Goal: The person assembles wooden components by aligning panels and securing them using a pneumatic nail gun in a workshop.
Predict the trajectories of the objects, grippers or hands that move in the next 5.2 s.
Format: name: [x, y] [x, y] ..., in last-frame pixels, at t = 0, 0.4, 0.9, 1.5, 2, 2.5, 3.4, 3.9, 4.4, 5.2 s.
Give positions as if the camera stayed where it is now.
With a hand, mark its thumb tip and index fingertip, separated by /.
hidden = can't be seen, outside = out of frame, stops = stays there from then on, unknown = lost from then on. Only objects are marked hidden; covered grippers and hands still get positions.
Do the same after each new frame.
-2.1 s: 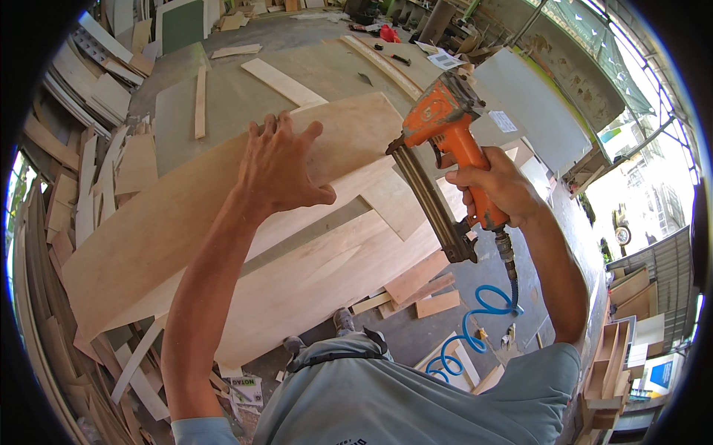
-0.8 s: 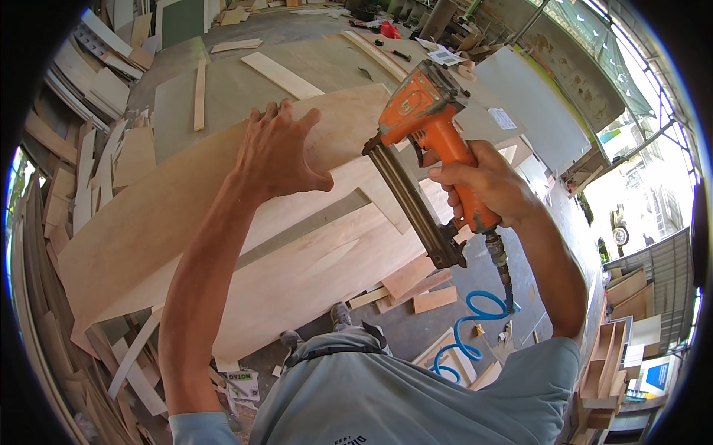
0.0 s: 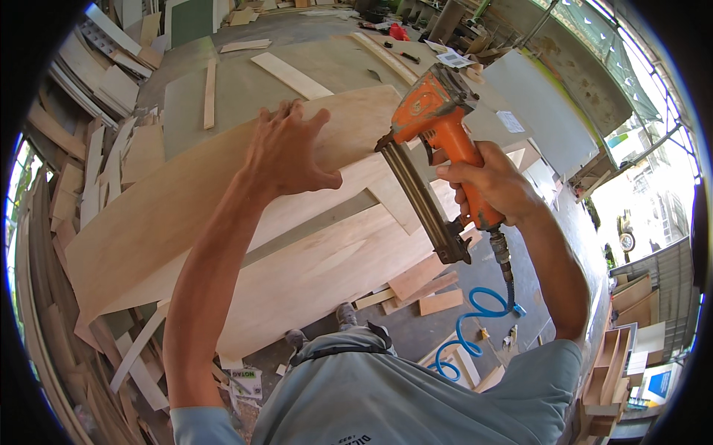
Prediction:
orange pneumatic nail gun: [441, 140] [443, 141] [445, 141] [445, 141] [446, 138] [448, 139] [447, 140] [431, 143] stops
left hand: [323, 175]/[317, 122] [83, 306]/[59, 307] [95, 315]/[88, 306] [92, 312]/[79, 300] [92, 312]/[82, 301] [95, 316]/[85, 306] stops
right hand: [441, 171]/[440, 163] [444, 171]/[444, 171] [446, 172]/[444, 170] [441, 170]/[437, 161] [443, 165]/[439, 160] [447, 168]/[446, 167] [446, 171]/[445, 169] [433, 180]/[430, 175] [425, 179]/[423, 172] [426, 181]/[426, 177]

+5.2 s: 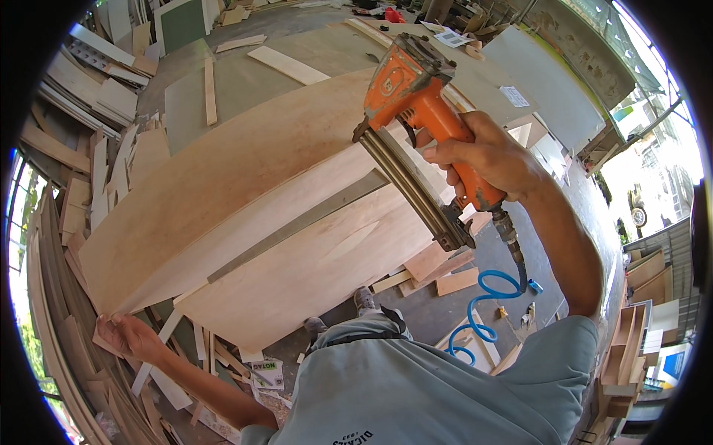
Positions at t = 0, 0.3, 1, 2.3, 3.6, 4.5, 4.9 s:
orange pneumatic nail gun: [426, 116] [427, 116] [405, 112] [399, 116] [370, 128] [371, 135] [373, 136]
long plywood panel: [223, 172] [223, 171] [217, 172] [220, 170] [196, 181] stops
left hand: [115, 319]/[104, 313] [116, 318]/[104, 313] [115, 315]/[103, 309] [247, 226]/[203, 172] [289, 184]/[281, 124] [285, 181]/[273, 134] [287, 181]/[275, 134]
right hand: [429, 154]/[429, 150] [430, 153]/[426, 144] [412, 155]/[410, 148] [403, 156]/[403, 147] [379, 179]/[381, 165] [378, 187]/[382, 171] [380, 189]/[385, 174]

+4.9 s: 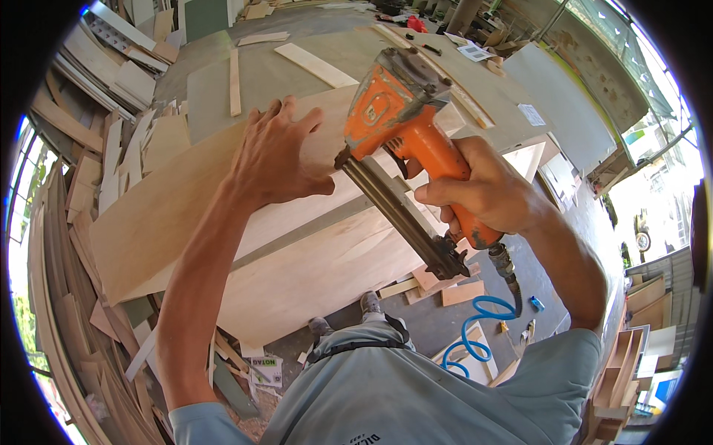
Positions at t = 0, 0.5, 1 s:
orange pneumatic nail gun: [414, 141] [441, 135] [440, 135]
right hand: [420, 192]/[421, 178] [444, 181]/[444, 171] [445, 181]/[444, 172]

